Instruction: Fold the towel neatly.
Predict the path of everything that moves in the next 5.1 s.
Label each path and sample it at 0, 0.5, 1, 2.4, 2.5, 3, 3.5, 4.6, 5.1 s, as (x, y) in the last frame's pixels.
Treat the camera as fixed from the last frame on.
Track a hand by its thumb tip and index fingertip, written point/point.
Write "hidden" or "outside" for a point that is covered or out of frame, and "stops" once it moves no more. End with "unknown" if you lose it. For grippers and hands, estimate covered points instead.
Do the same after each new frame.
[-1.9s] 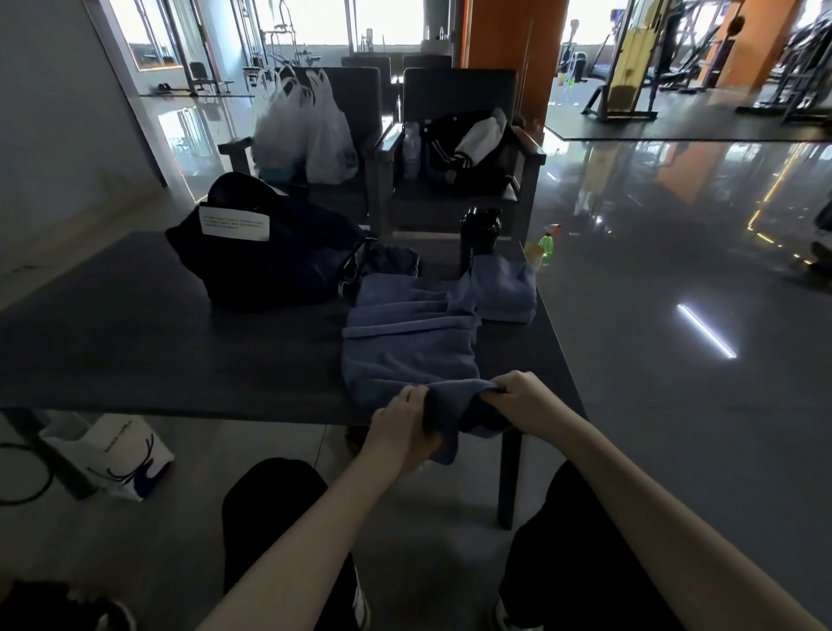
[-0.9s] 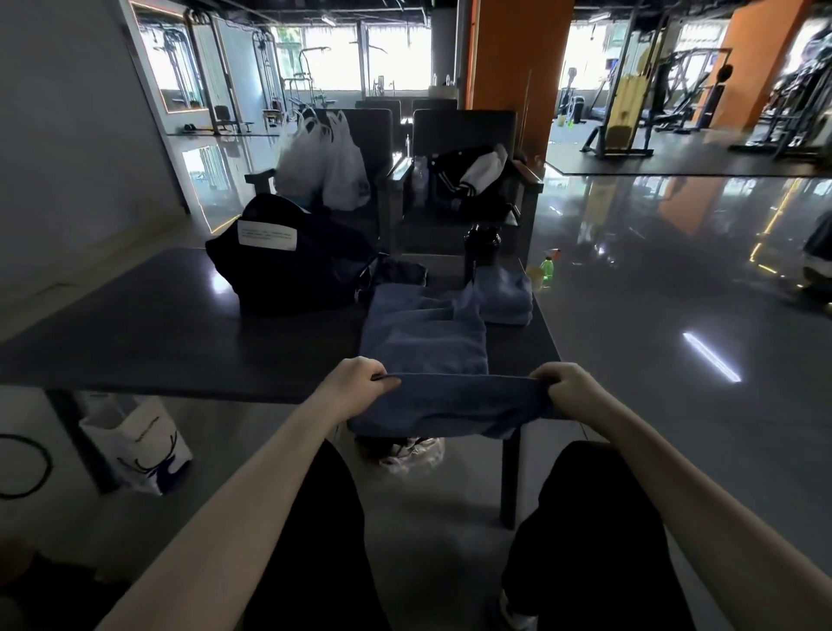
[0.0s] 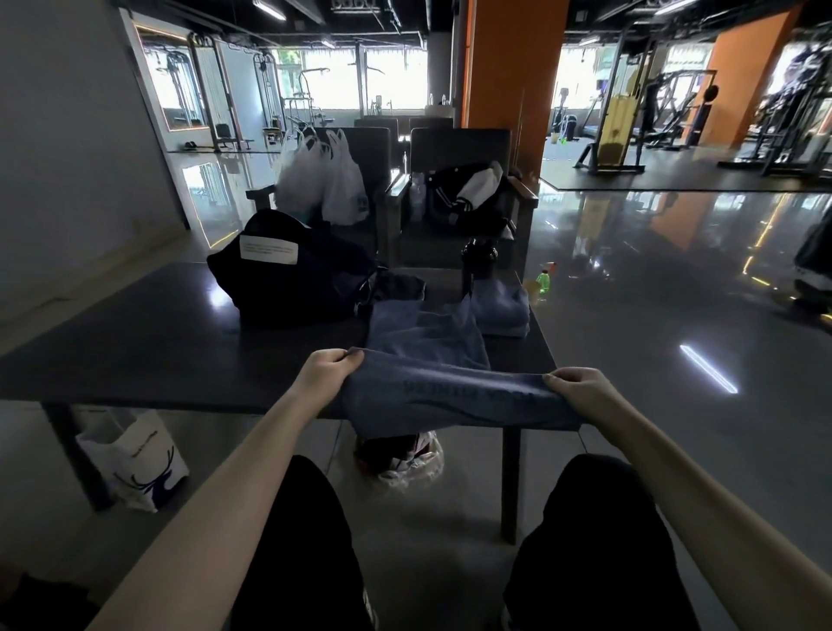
blue towel: (435, 375) (437, 370) (432, 370) (425, 355) (425, 354) (426, 347) (425, 360) (430, 373) (428, 374)
left hand: (360, 350)/(362, 371) (359, 347)/(364, 364) (368, 337)/(369, 348) (414, 401)/(424, 391) (413, 401)/(423, 390) (401, 363)/(407, 364) (412, 410)/(410, 395) (380, 381)/(369, 371) (380, 375)/(365, 371)
right hand: (543, 377)/(538, 385) (534, 353)/(526, 347) (499, 331)/(497, 334) (521, 398)/(511, 390) (520, 392)/(509, 384) (494, 383)/(493, 378) (469, 436)/(472, 437) (475, 383)/(479, 368) (473, 379)/(478, 369)

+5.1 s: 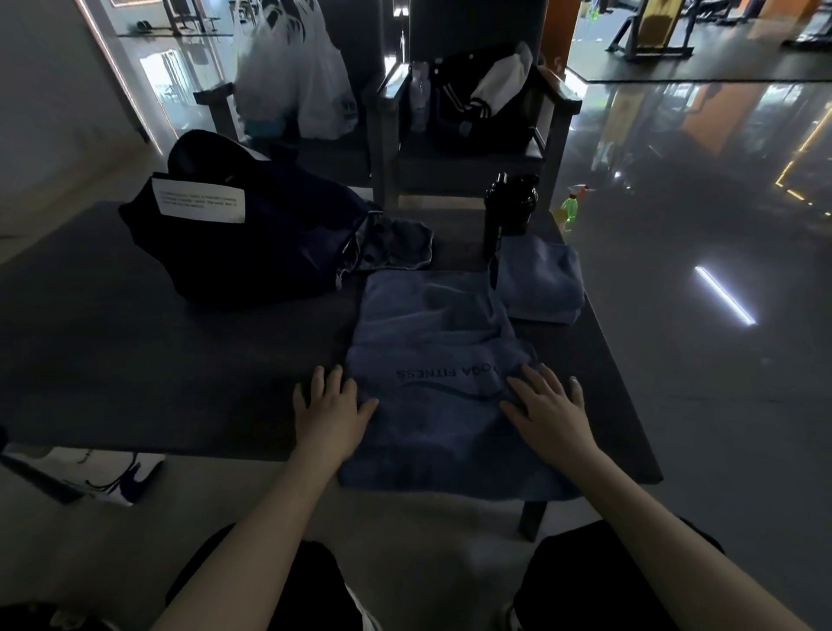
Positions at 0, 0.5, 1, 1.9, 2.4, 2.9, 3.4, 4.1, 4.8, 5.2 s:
blue towel: (439, 388) (446, 399) (441, 377) (451, 411) (450, 419) (452, 424) (433, 409) (443, 414) (442, 423) (441, 420)
left hand: (373, 393)/(352, 379) (383, 311)/(370, 309) (375, 290)/(366, 290) (344, 347)/(345, 345) (352, 372)/(357, 374) (374, 371)/(364, 360) (344, 356)/(342, 344) (387, 334)/(389, 302) (438, 339)/(450, 334) (437, 338)/(445, 335)
right hand: (503, 400)/(509, 378) (481, 293)/(494, 292) (488, 276)/(487, 279) (539, 350)/(538, 356) (537, 374)/(542, 396) (502, 352)/(515, 326) (482, 329)/(474, 315) (494, 337)/(490, 326) (515, 360)/(515, 358) (533, 335)/(521, 333)

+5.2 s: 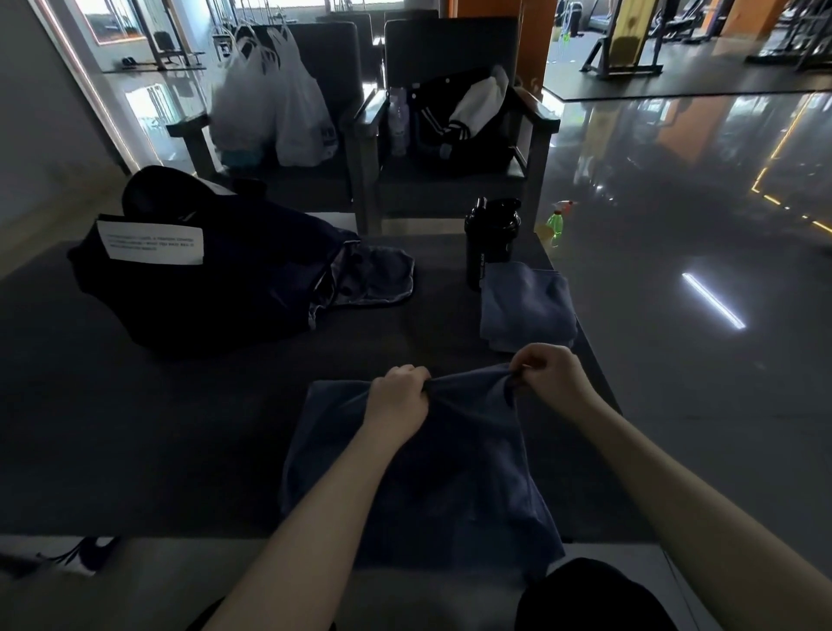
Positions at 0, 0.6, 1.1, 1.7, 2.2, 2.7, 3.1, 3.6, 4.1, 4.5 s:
blue towel: (426, 476) (423, 470) (404, 442) (406, 449) (400, 483) (405, 448) (409, 449) (412, 466) stops
left hand: (418, 381)/(428, 375) (329, 403)/(322, 384) (305, 371)/(314, 361) (279, 409)/(293, 415) (285, 468)/(289, 467) (301, 459)/(301, 451) (286, 458)/(292, 461) (307, 489)/(306, 471) (278, 478)/(281, 483) (306, 536)/(298, 518)
right hand: (524, 373)/(510, 373) (496, 393)/(504, 366) (499, 355)/(493, 357) (519, 415)/(512, 411) (499, 495)/(506, 467) (516, 448)/(507, 441) (535, 431)/(523, 430) (531, 483)/(527, 476) (538, 477)/(530, 477) (545, 467)/(539, 457)

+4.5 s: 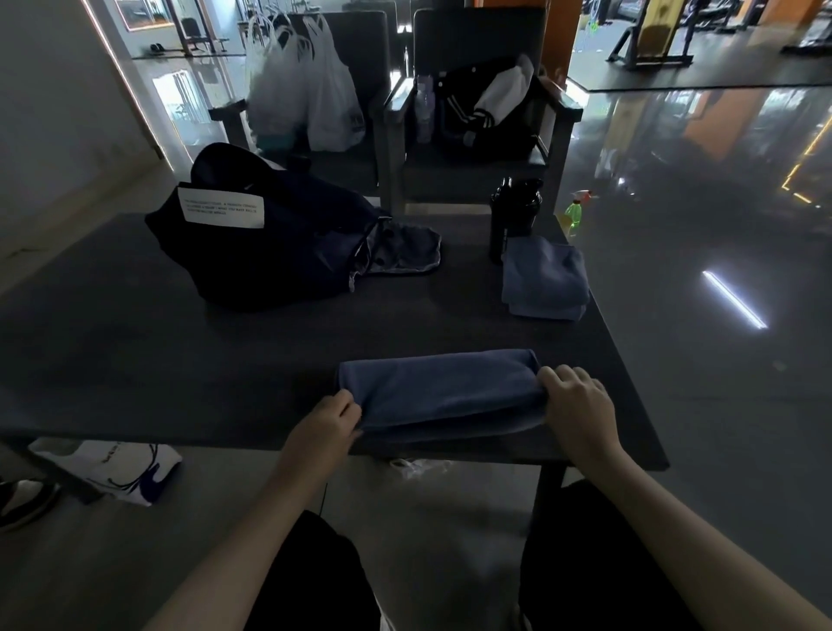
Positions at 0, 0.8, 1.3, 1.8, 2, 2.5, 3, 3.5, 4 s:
blue towel: (442, 396) (447, 397) (444, 402) (437, 399) (433, 401) (429, 388) (424, 400) (423, 404) (437, 382)
left hand: (352, 453)/(348, 434) (449, 370)/(447, 336) (440, 368)/(444, 363) (430, 358)/(432, 357) (397, 364)/(394, 352) (370, 383)/(354, 393) (371, 426)/(359, 424) (362, 425)/(364, 429) (390, 442)/(396, 409)
right hand: (556, 405)/(551, 396) (518, 356)/(525, 347) (513, 360)/(515, 356) (522, 359)/(521, 350) (489, 389)/(489, 363) (467, 379)/(452, 360) (432, 491)/(409, 426) (434, 502)/(418, 438) (461, 406)/(450, 402)

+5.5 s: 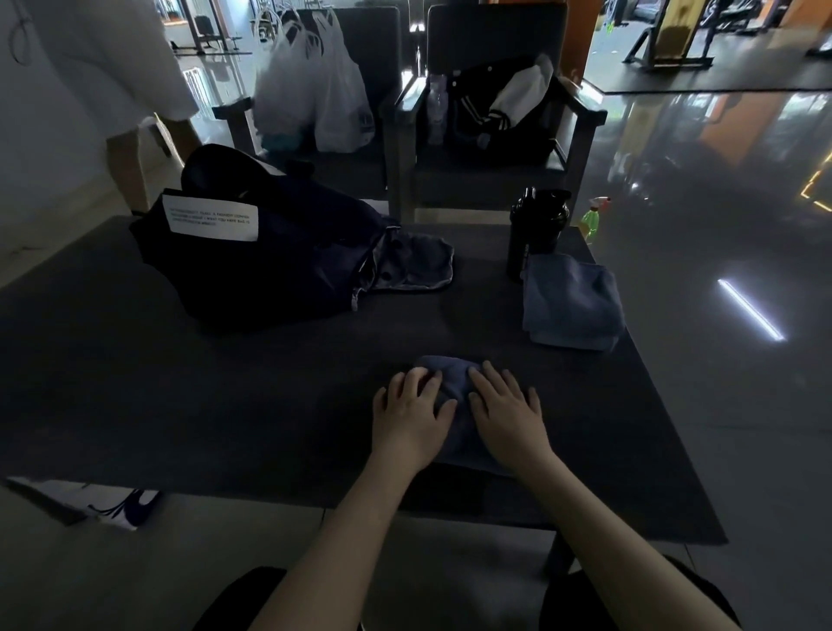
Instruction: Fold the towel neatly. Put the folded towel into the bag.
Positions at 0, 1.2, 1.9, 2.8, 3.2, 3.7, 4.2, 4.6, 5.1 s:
blue towel: (458, 411) (547, 367) (570, 288) (570, 294) (583, 300) (574, 301) (525, 245) (365, 166) (280, 137)
blue towel: (572, 302) (572, 302) (572, 302) (572, 302) (604, 278) (601, 267) (551, 180) (353, 50) (260, 35)
left hand: (451, 398)/(435, 369) (534, 378)/(513, 326) (554, 268)/(547, 257) (560, 283)/(551, 265) (574, 285)/(557, 282) (555, 298)/(539, 277) (492, 231)/(479, 215) (297, 154)/(311, 153) (185, 111)/(199, 120)
right hand: (472, 392)/(472, 363) (574, 383)/(581, 340) (593, 277)/(591, 255) (589, 286)/(604, 267) (590, 283)/(600, 317) (567, 290)/(592, 304) (524, 230)/(554, 244) (371, 138)/(423, 167) (288, 102)/(337, 135)

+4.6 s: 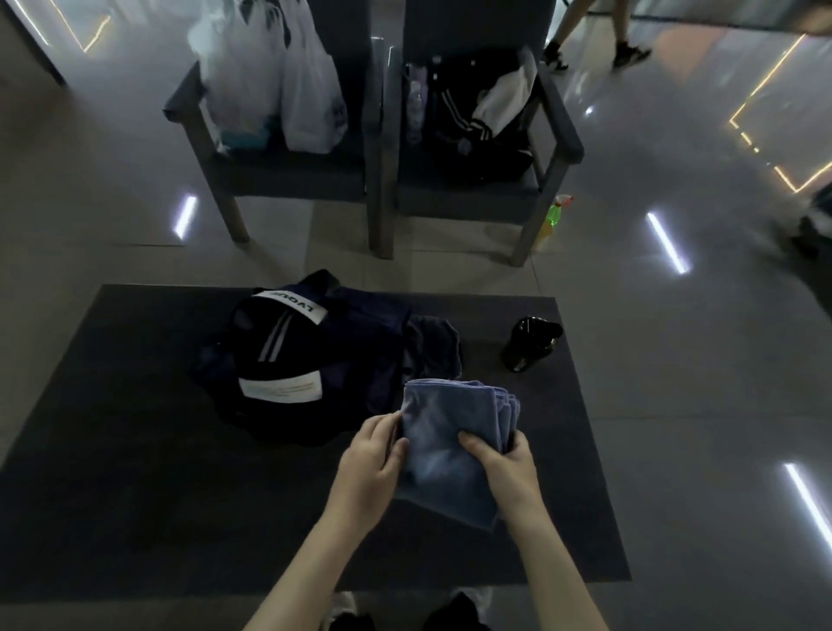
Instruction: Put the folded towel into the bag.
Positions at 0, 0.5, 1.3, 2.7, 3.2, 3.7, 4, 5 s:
blue towel: (452, 448) (365, 380) (297, 343) (297, 321) (300, 327) (294, 333) (288, 318) (280, 328)
blue towel: (473, 450) (376, 369) (301, 324) (314, 312) (328, 323) (333, 335) hidden hidden
navy duffel bag: (318, 359) (318, 359) (318, 353) (313, 358) (312, 360) (307, 340) (308, 339) (296, 334)
left hand: (402, 437)/(400, 410) (280, 359)/(284, 348) (280, 311)/(296, 305) (310, 344)/(304, 313) (308, 383)/(315, 349) (334, 345)/(336, 338) (335, 351)/(339, 342) (346, 348)/(358, 323)
right hand: (459, 436)/(484, 424) (376, 365)/(404, 360) (308, 336)/(333, 325) (359, 344)/(378, 345) (357, 359)/(382, 347) (380, 351)/(382, 348) (384, 346)/(391, 344) (411, 348)/(411, 340)

